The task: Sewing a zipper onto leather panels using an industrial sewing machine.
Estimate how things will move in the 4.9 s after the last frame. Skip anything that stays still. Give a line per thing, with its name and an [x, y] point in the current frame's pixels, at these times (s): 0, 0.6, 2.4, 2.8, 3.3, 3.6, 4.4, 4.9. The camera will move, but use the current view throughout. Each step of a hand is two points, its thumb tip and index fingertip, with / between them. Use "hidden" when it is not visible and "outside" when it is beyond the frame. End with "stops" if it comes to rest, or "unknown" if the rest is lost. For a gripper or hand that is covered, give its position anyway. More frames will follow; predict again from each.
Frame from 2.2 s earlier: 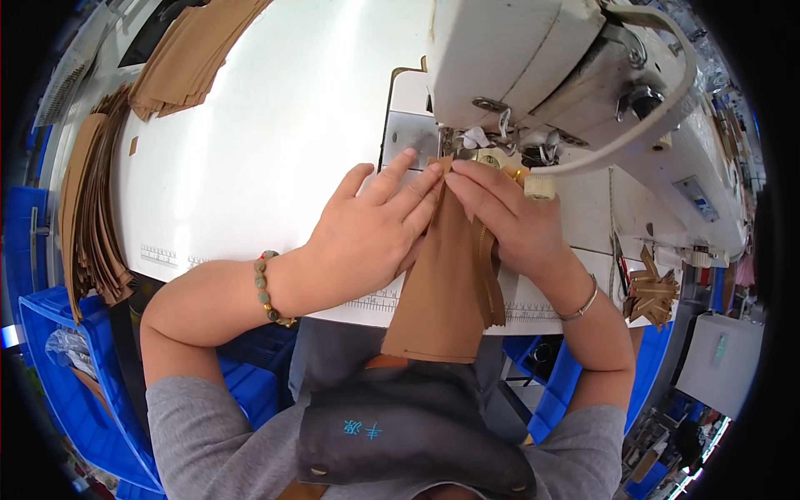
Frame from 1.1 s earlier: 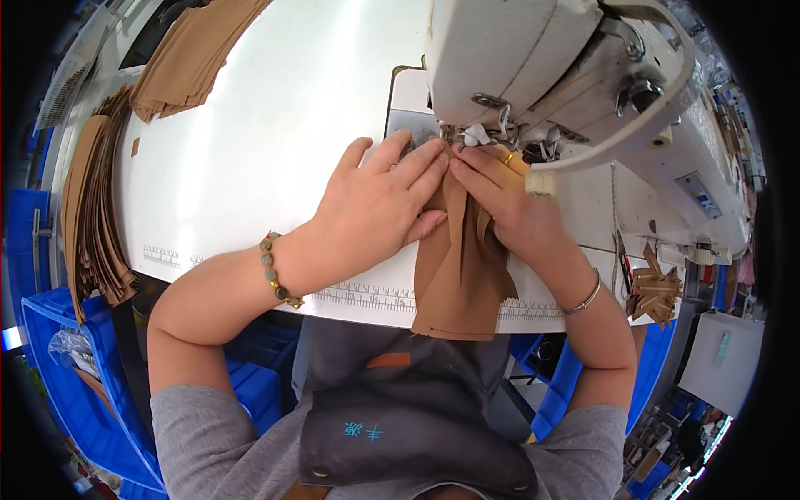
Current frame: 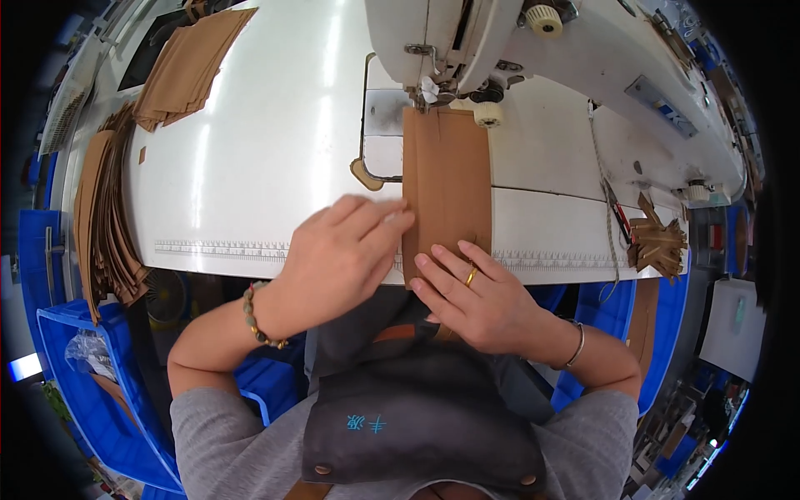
brown zipper with gold teeth: [448, 332] [454, 338] [434, 200] [434, 202] [431, 200] [431, 200] [441, 201] [446, 199]
left hand: [384, 253]/[404, 219] [419, 222]/[420, 155] [408, 221]/[409, 146] [410, 221]/[409, 145] [411, 218]/[414, 131] [412, 216]/[411, 132] [413, 218]/[423, 131] [416, 224]/[438, 162]
right hand: [440, 314]/[424, 281] [437, 326]/[422, 285] [439, 172]/[426, 145] [449, 186]/[432, 149] [446, 187]/[427, 141] [448, 189]/[430, 142] [459, 190]/[439, 141] [451, 182]/[439, 142]

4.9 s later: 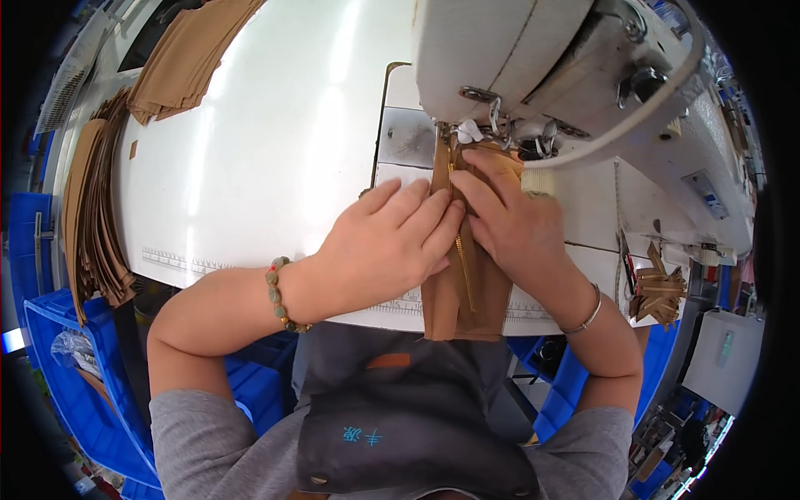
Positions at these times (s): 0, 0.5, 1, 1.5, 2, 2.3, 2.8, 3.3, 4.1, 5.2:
left hand: [424, 260]/[457, 200] [413, 245]/[442, 210] [416, 245]/[439, 209] [417, 242]/[438, 213] [413, 246]/[438, 211] [413, 249]/[438, 215] [414, 249]/[442, 217] [413, 252]/[443, 217] [412, 250]/[442, 216] [415, 263]/[444, 233]
right hand: [465, 216]/[459, 174] [469, 222]/[454, 182] [469, 216]/[454, 171] [467, 228]/[460, 182] [473, 235]/[464, 187] [468, 222]/[464, 177] [461, 215]/[451, 174] [465, 206]/[454, 170] [469, 203]/[450, 176] [449, 218]/[442, 176]

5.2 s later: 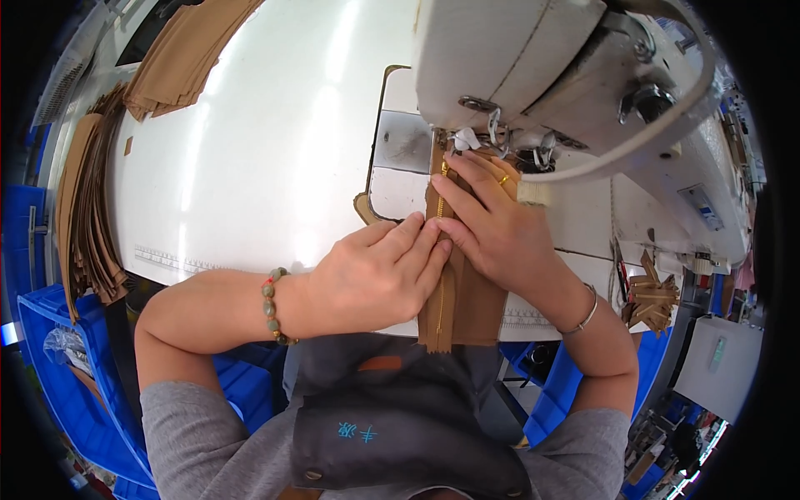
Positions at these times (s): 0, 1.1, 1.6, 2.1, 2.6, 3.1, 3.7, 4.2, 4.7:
narrow brown fabric piece: [465, 255] [471, 257] [464, 254] [473, 296] [497, 315] [494, 315] [497, 317] hidden hidden
brown zipper with gold teeth: [442, 242] [447, 249] [440, 243] [432, 314] [431, 277] [431, 257] [429, 244] [435, 240] [439, 240]
large brown leather panel with slot: hidden [76, 168] [77, 154] [344, 298] [385, 311] [385, 294] [388, 242] [392, 237] [394, 247]
left hand: [408, 267]/[438, 238] [70, 214]/[68, 213] [75, 183]/[70, 137] [407, 352]/[451, 272] [428, 253]/[442, 190] [426, 227]/[434, 171] [416, 138]/[422, 113] [406, 190]/[408, 142] [416, 222]/[431, 169]
right hand: [443, 222]/[437, 180] [441, 241]/[444, 177] [434, 251]/[443, 182] [441, 245]/[442, 186] [449, 243]/[449, 192] [454, 248]/[446, 201] [454, 246]/[436, 185] [440, 255]/[436, 189] [436, 260]/[441, 192]

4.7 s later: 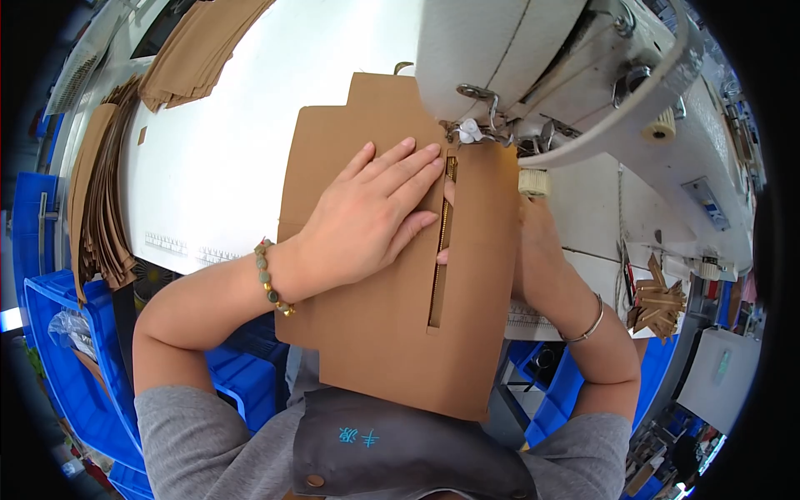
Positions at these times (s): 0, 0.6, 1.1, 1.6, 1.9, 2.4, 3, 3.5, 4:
left hand: [423, 216]/[438, 164] [417, 201]/[442, 158] [414, 198]/[443, 158] [426, 203]/[441, 162] [428, 217]/[435, 163] [430, 218]/[436, 156] [433, 216]/[439, 158] [433, 215]/[439, 157] [437, 222]/[442, 155]
right hand: [441, 254]/[448, 188] [452, 249]/[450, 189] [465, 235]/[450, 175] [485, 207]/[499, 185] [450, 233]/[454, 177] [448, 232]/[453, 178] [450, 229]/[453, 175] [453, 212]/[476, 172] [454, 205]/[478, 164]

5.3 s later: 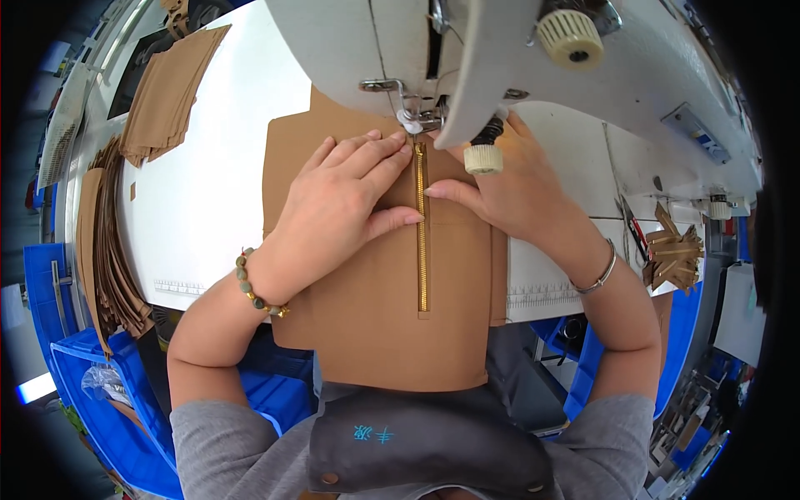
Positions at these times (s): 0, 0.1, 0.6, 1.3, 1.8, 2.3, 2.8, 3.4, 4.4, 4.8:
narrow brown fabric piece: [500, 275] [500, 273] [500, 254] [500, 262] [499, 285] [499, 286] [502, 277] [501, 269] [498, 220] [495, 238]
brown zipper with gold teeth: [421, 227] [422, 228] [421, 225] [424, 228] [422, 228] [422, 228] [422, 214] [421, 205] [420, 193] [423, 175]
large brown leather panel with slot: [381, 225] [381, 226] [379, 226] [381, 229] [381, 229] [380, 226] [380, 216] [379, 207] [377, 198] [372, 218]
left hand: [411, 218]/[401, 149] [412, 219]/[402, 149] [415, 214]/[405, 145] [415, 220]/[407, 151] [414, 241]/[414, 175] [416, 244]/[412, 168] [415, 229]/[411, 155] [415, 219]/[411, 147] [411, 332]/[415, 275] [379, 268]/[366, 281]
right hand: [433, 196]/[451, 145] [433, 193]/[448, 143] [472, 151]/[488, 127] [469, 156]/[479, 139] [439, 210]/[428, 153] [438, 220]/[426, 155] [435, 204]/[429, 145] [433, 197]/[434, 154] [503, 274]/[507, 263] [440, 308]/[432, 290]

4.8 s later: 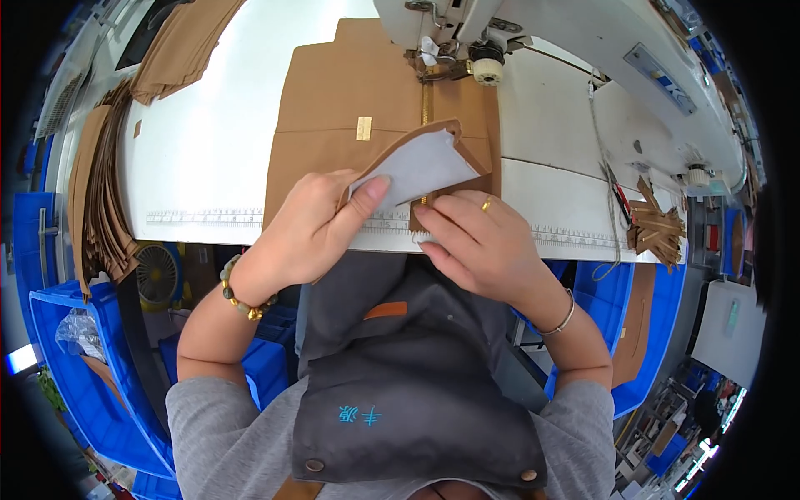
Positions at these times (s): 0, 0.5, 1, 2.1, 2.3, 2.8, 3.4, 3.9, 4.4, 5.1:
brown zipper with gold teeth: [428, 117] [427, 108] [427, 135] [427, 138] [426, 138] [426, 140] [426, 139] [425, 105] [424, 101] [423, 96]
large brown leather panel with slot: [384, 135] [381, 134] [384, 136] [384, 140] [384, 139] [385, 137] [383, 134] [390, 98] [391, 92] [385, 67]
left hand: [388, 173]/[368, 202] [378, 171]/[358, 213] [390, 262]/[420, 216] [422, 304]/[420, 225] [415, 289]/[416, 224] [410, 227]/[409, 151] [411, 220]/[414, 133] [413, 170]/[412, 95] [412, 178]/[414, 125] [414, 144]/[411, 100]
right hand: [435, 244]/[430, 220] [435, 239]/[428, 217] [432, 268]/[430, 235] [486, 265]/[487, 254] [479, 238]/[480, 223] [440, 250]/[434, 222] [441, 222]/[437, 145] [435, 175]/[434, 107] [436, 194]/[434, 145] [435, 149]/[443, 119]

